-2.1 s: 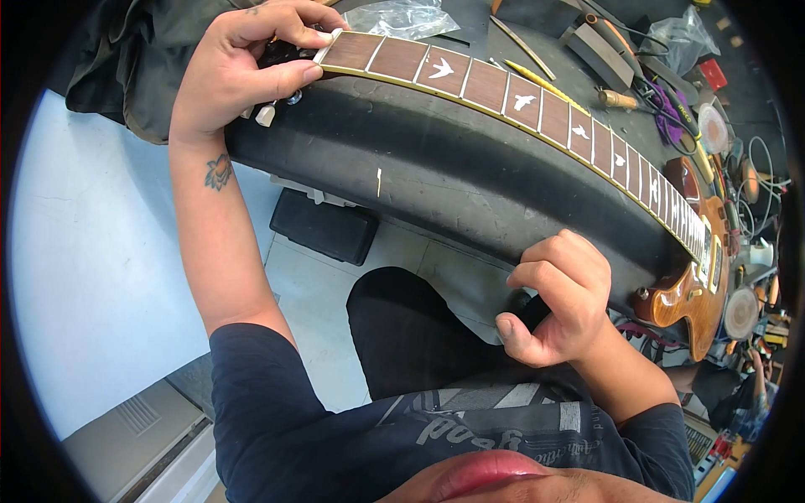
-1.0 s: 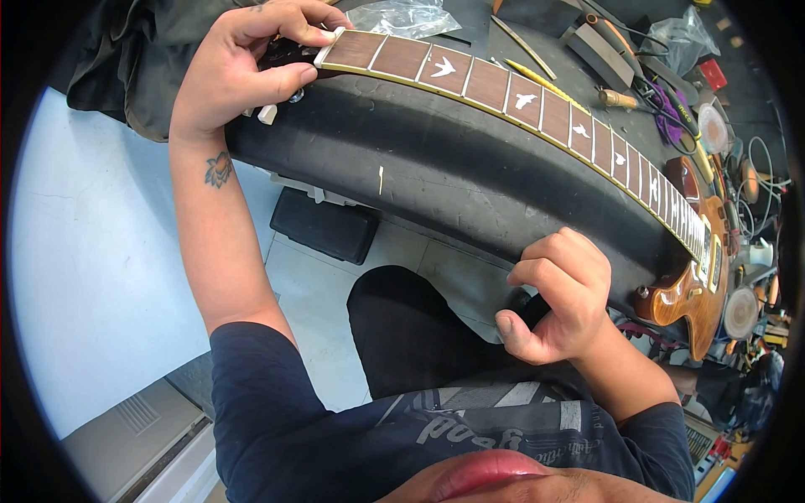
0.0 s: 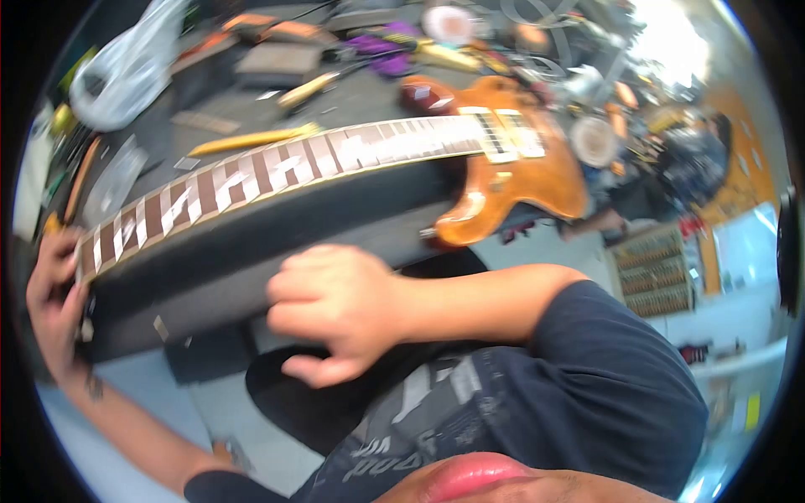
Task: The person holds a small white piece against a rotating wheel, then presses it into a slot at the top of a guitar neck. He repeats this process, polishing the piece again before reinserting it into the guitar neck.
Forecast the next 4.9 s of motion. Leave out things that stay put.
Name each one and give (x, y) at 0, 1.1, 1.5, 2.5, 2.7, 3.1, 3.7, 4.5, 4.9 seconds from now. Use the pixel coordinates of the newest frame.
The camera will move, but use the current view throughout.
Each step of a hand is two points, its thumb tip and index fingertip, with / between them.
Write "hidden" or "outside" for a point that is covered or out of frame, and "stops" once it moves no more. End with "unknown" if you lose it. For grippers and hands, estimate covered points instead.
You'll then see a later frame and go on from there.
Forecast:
small white guitar nut: (79, 262) (273, 350) (422, 346) (574, 157) (588, 148) (603, 165) (412, 200) (382, 213) (385, 212)
left hand: (81, 284)/(72, 263) (279, 374)/(261, 362) (421, 355)/(412, 346) (577, 161)/(569, 159) (591, 149)/(582, 149) (604, 166)/(600, 165) (417, 206)/(418, 198) (378, 215)/(382, 210) (383, 215)/(384, 212)
right hand: (300, 360)/(302, 323) (422, 382)/(416, 369) (467, 345)/(461, 338) (606, 169)/(605, 168) (608, 171)/(606, 170) (607, 171)/(604, 169) (651, 122)/(647, 116) (641, 157)/(641, 160) (637, 151)/(638, 156)

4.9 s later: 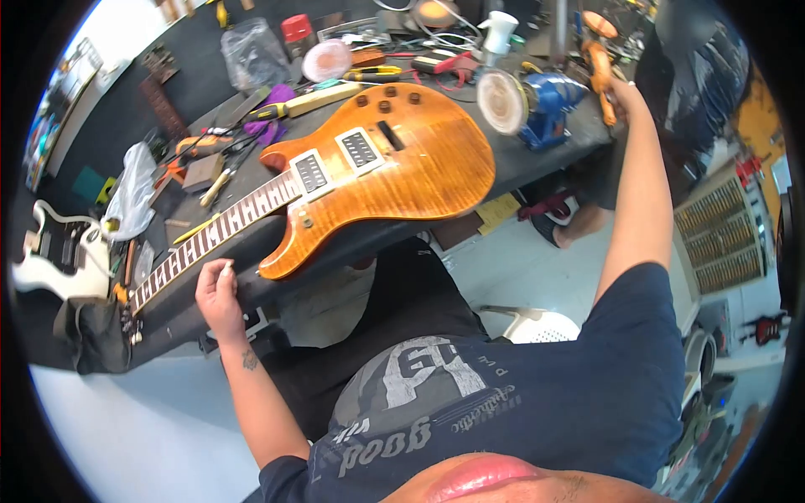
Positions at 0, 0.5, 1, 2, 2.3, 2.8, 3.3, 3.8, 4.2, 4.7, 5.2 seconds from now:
small white guitar nut: (229, 265) (212, 253) (414, 106) (489, 106) (488, 110) (489, 111) (487, 109) stops
left hand: (227, 268)/(230, 265) (210, 255)/(216, 251) (411, 105)/(413, 115) (488, 105)/(479, 106) stops
right hand: (607, 86)/(610, 93) (568, 123)/(560, 117) (560, 130)/(561, 120) stops

